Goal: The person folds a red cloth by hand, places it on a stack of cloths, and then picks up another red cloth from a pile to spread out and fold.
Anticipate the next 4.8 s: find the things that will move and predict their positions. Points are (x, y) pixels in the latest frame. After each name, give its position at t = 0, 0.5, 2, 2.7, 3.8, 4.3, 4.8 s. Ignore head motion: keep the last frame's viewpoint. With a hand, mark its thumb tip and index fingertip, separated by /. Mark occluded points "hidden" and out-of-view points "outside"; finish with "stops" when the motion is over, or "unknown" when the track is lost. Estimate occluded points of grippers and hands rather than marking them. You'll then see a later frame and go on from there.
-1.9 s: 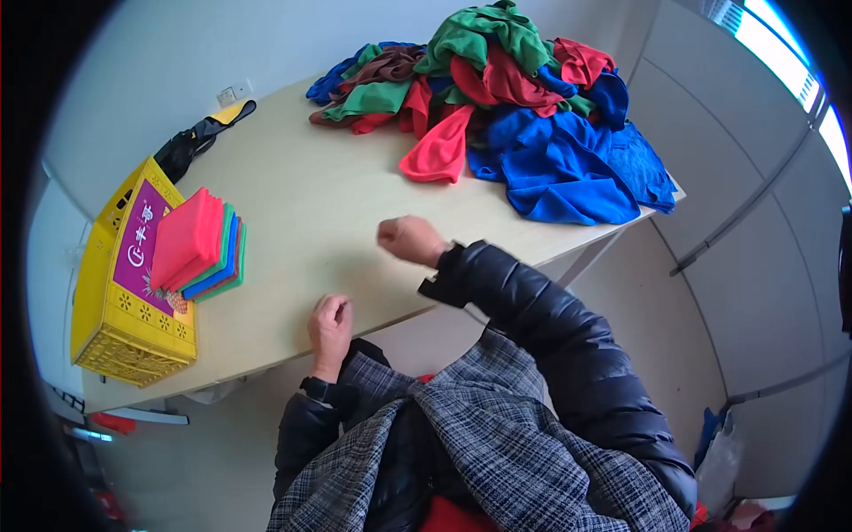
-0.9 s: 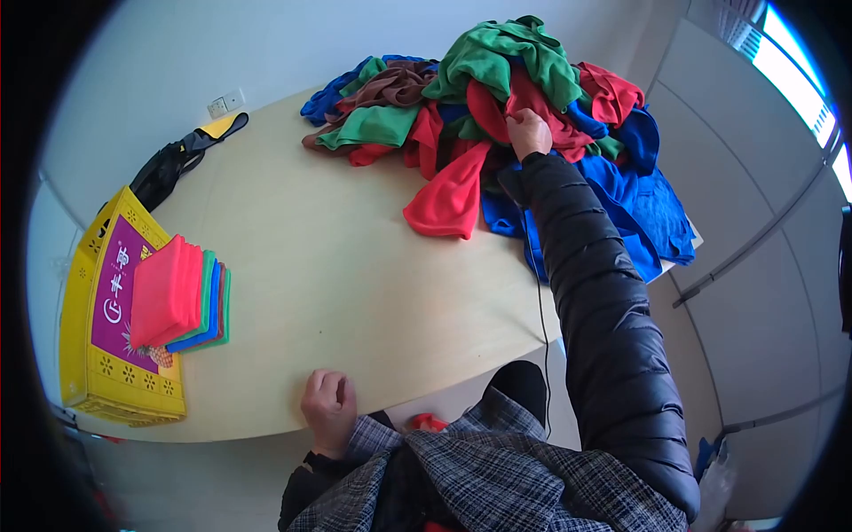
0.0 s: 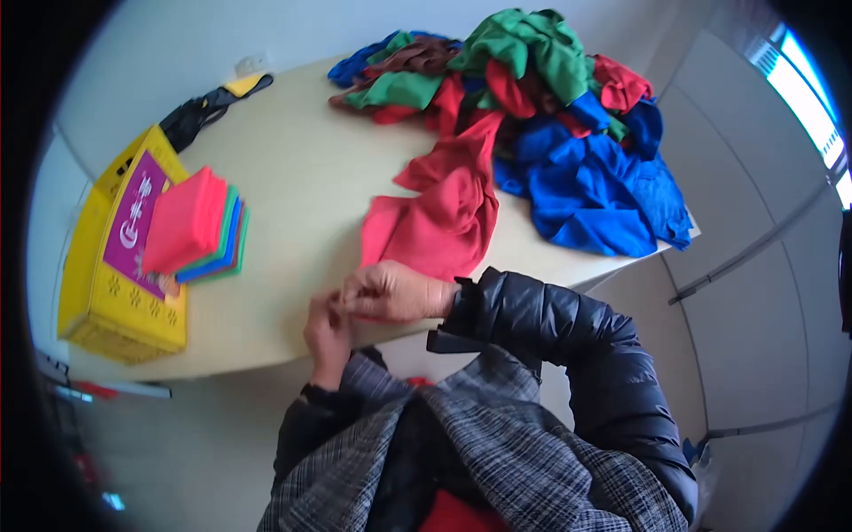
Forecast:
red cloth: (433, 226) (375, 297) (336, 320) (336, 293) (363, 324) (386, 357) (377, 398)
left hand: (346, 312)/(338, 296) (307, 318)/(309, 310) (208, 344)/(209, 337) (197, 348)/(198, 340) (168, 254)/(172, 253) (232, 241)/(232, 246) (391, 312)/(382, 311)
right hand: (352, 308)/(355, 305) (350, 386)/(351, 387) (396, 272)/(393, 262) (452, 201)/(454, 193) (564, 166)/(559, 166) (507, 192)/(494, 186) (406, 308)/(390, 297)

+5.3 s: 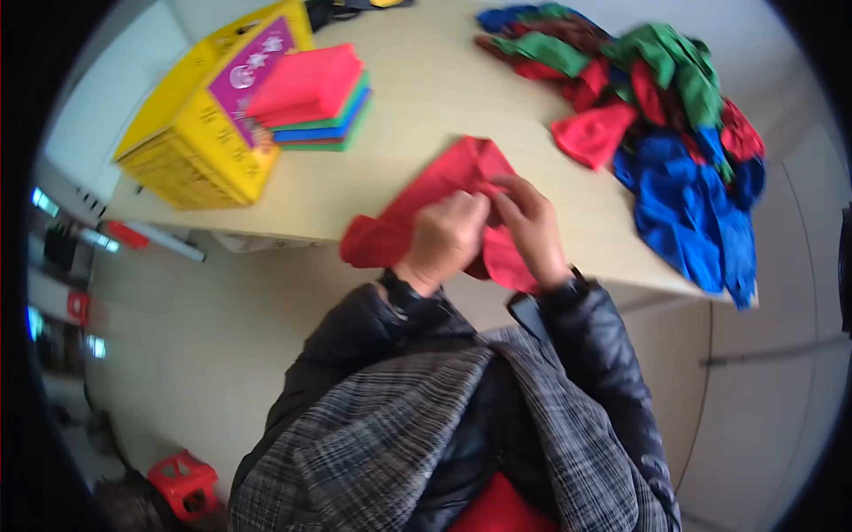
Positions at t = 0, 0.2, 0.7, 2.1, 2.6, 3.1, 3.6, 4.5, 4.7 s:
red cloth: (439, 199) (430, 201) (467, 216) (516, 193) (556, 131) (539, 125) (518, 142) (488, 184) (483, 183)
left hand: (479, 213)/(479, 209) (487, 220)/(481, 216) (468, 139)/(458, 136) (440, 50)/(436, 48) outside/(415, 0) outside outside (526, 97)/(530, 96) (438, 147)/(445, 144)
right hand: (494, 194)/(489, 179) (496, 201)/(493, 186) (499, 237)/(494, 218) (641, 222)/(637, 197) (714, 139)/(707, 117) (701, 122)/(691, 104) (666, 140)/(662, 130) (543, 247)/(537, 237) (549, 255)/(543, 244)

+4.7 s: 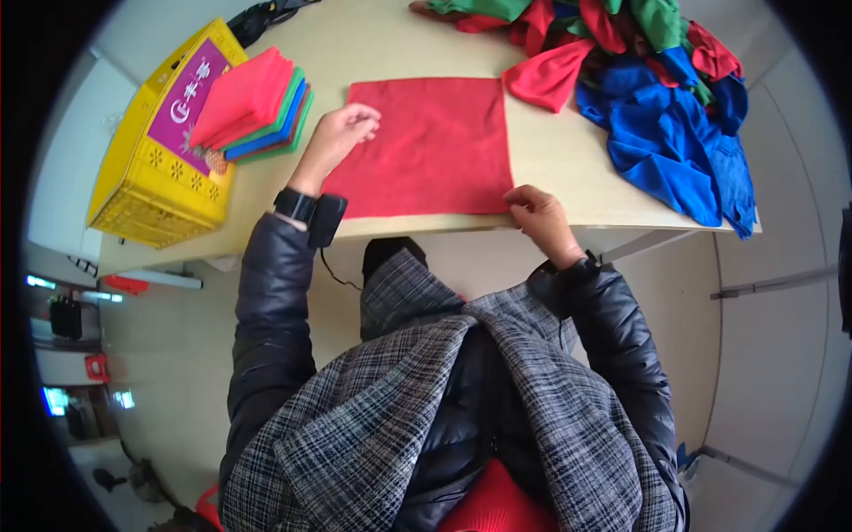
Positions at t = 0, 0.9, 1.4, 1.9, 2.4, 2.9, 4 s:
red cloth: (426, 148) (404, 152) (408, 150) (409, 149) (400, 134) (388, 105) (413, 115)
left hand: (370, 123)/(379, 118) (318, 191)/(317, 188) (328, 189)/(325, 185) (330, 206)/(323, 198) (334, 207)/(328, 200) (224, 86)/(229, 76) (314, 173)/(314, 168)
right hand: (514, 209)/(505, 198) (503, 207)/(503, 201) (507, 207)/(506, 201) (509, 202)/(508, 197) (508, 139)/(504, 134) (584, 37)/(574, 29) (535, 132)/(529, 130)

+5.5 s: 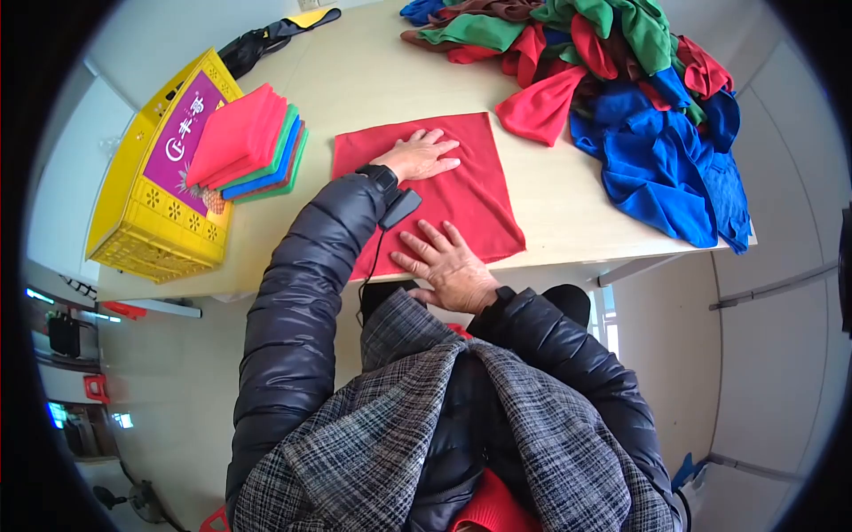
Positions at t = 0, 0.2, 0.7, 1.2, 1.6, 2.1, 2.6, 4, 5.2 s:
red cloth: (429, 193) (433, 192) (433, 187) (427, 190) (414, 192) (412, 190) (407, 190) (402, 201) (413, 187)
left hand: (455, 165)/(454, 141) (461, 146)/(457, 121) (490, 149)/(487, 124) (399, 155)/(387, 132) unknown
right hand: (412, 292)/(395, 250) (414, 292)/(395, 250) (418, 288)/(400, 250) (418, 285)/(397, 249) (436, 185)/(431, 150) (445, 137)/(459, 111) (433, 214)/(444, 173) (464, 222)/(472, 183) (462, 131)/(474, 108)

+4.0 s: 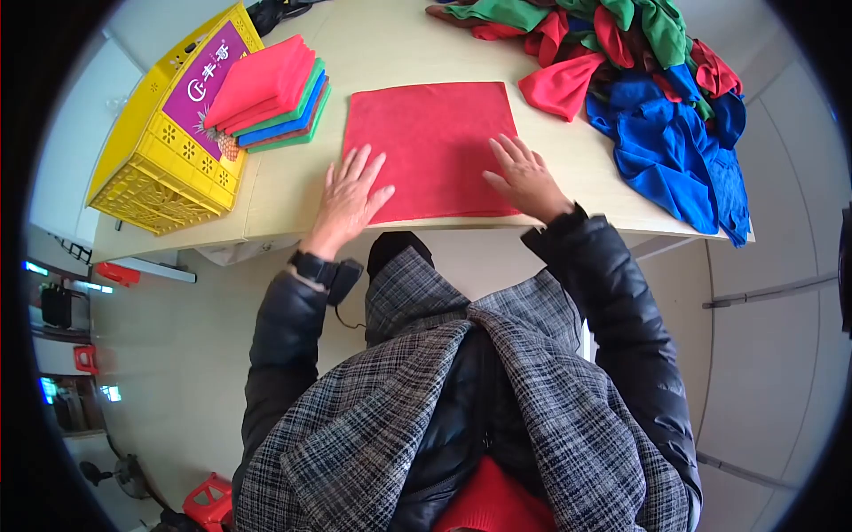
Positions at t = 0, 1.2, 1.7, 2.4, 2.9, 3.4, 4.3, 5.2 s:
left hand: (388, 191)/(378, 156) (378, 101)/(364, 87) (404, 149)/(393, 125) (412, 188)/(403, 157) (423, 156)/(420, 126) (509, 113)/(507, 93) (433, 103)/(422, 80) (360, 180)/(347, 151)
right hand: (488, 175)/(498, 140) (486, 97)/(498, 78) (440, 155)/(449, 125) (444, 196)/(453, 159) (486, 167)/(496, 132) unknown

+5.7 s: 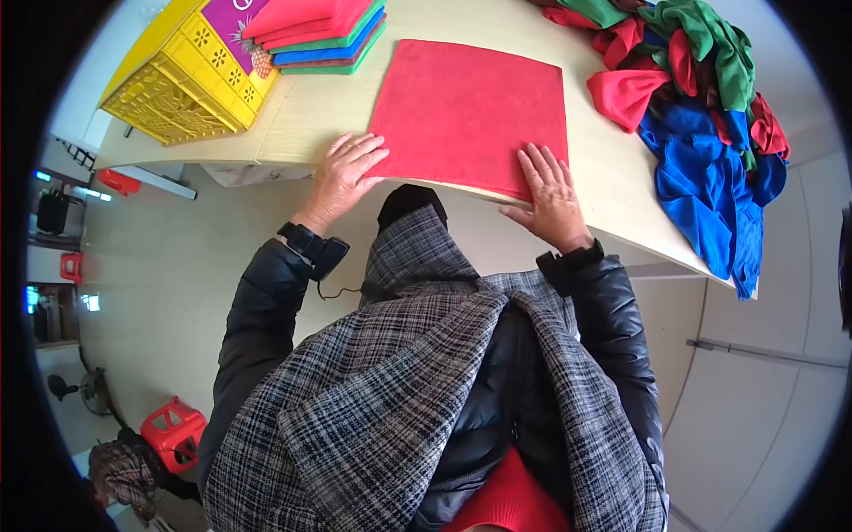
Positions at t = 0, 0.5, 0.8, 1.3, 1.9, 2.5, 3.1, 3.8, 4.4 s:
red cloth: (471, 117) (467, 132) (465, 143) (464, 114) (465, 114) (473, 122) (496, 151) (495, 142) (498, 144)
left hand: (376, 176)/(387, 147) (360, 190)/(363, 181) (350, 192)/(352, 184) (383, 78)/(377, 80) (381, 102)/(370, 111) (385, 120)/(376, 105) (399, 135)/(384, 105) (412, 103)/(400, 69) (398, 129)/(385, 89)
right hand: (506, 201)/(525, 149) (544, 218)/(541, 182) (563, 222)/(556, 206) (544, 100)/(551, 105) (553, 131)/(562, 125) (560, 158)/(574, 132) (586, 182)/(601, 159) (581, 161)/(593, 145) (581, 177)/(593, 159)

